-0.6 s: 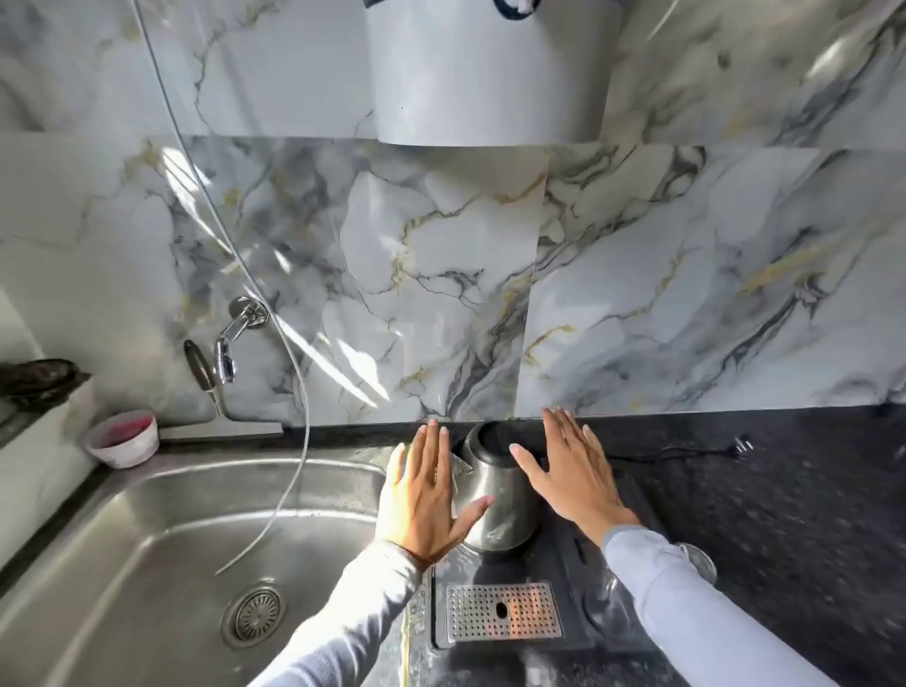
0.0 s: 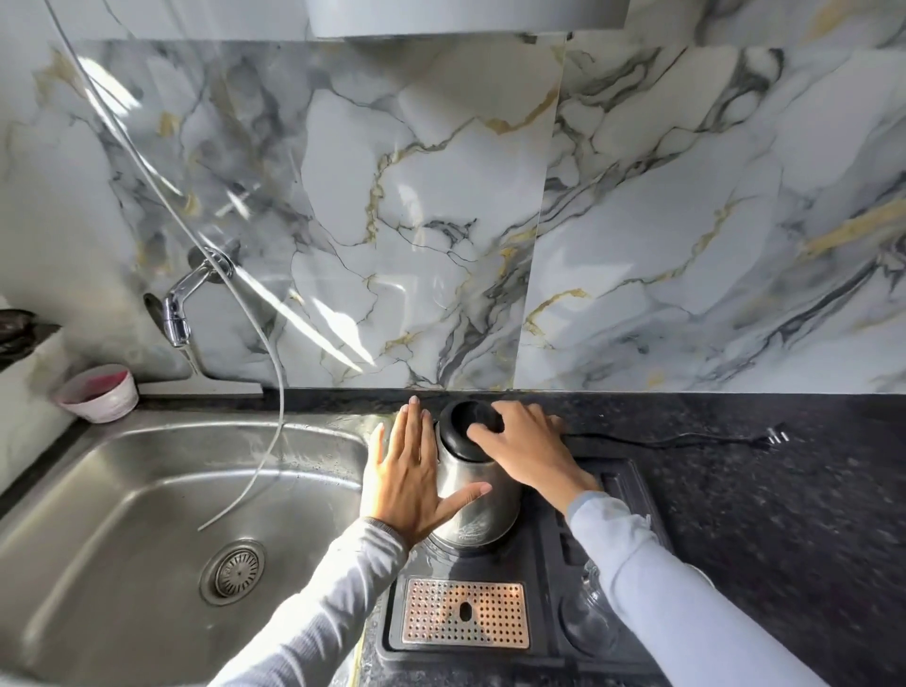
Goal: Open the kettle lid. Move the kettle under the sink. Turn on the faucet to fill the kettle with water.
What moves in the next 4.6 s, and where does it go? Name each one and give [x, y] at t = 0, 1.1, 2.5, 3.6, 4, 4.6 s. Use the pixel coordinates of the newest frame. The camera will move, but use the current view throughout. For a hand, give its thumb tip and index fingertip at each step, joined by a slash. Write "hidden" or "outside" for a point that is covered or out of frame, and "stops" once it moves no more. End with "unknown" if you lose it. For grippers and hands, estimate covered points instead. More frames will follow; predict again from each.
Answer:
steel electric kettle with black lid: [474, 479] [477, 480] [191, 447] [172, 400] [157, 401] [167, 397]
left hand: [487, 478]/[421, 432] [485, 479]/[418, 440] [210, 447]/[186, 405] [192, 329]/[173, 336] [192, 322]/[173, 329] [168, 381]/[164, 354]
right hand: [475, 424]/[491, 436] [484, 420]/[516, 436] [226, 389]/[272, 410] [207, 362]/[241, 382] [192, 365]/[224, 380] [195, 355]/[235, 375]

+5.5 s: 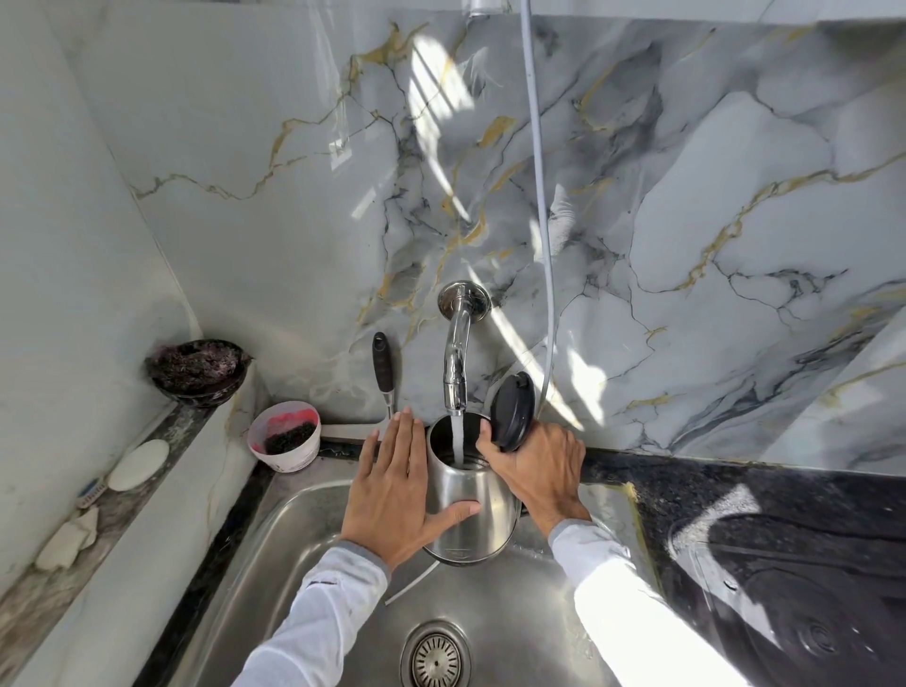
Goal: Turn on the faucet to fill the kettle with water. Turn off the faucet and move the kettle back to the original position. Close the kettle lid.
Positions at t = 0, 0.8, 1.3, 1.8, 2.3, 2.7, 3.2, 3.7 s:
steel electric kettle with black lid: [471, 490] [472, 491] [467, 495] [466, 496] [519, 522] [745, 601] outside outside
left hand: [477, 499]/[410, 435] [476, 500]/[410, 433] [470, 475]/[419, 427] [488, 393]/[452, 392] [512, 537]/[443, 458] [734, 616]/[618, 513] outside/[794, 556] outside/[814, 562]
right hand: [479, 426]/[509, 453] [480, 428]/[513, 456] [478, 428]/[508, 454] [477, 427]/[509, 448] [528, 447]/[563, 470] [750, 518]/[785, 528] outside outside

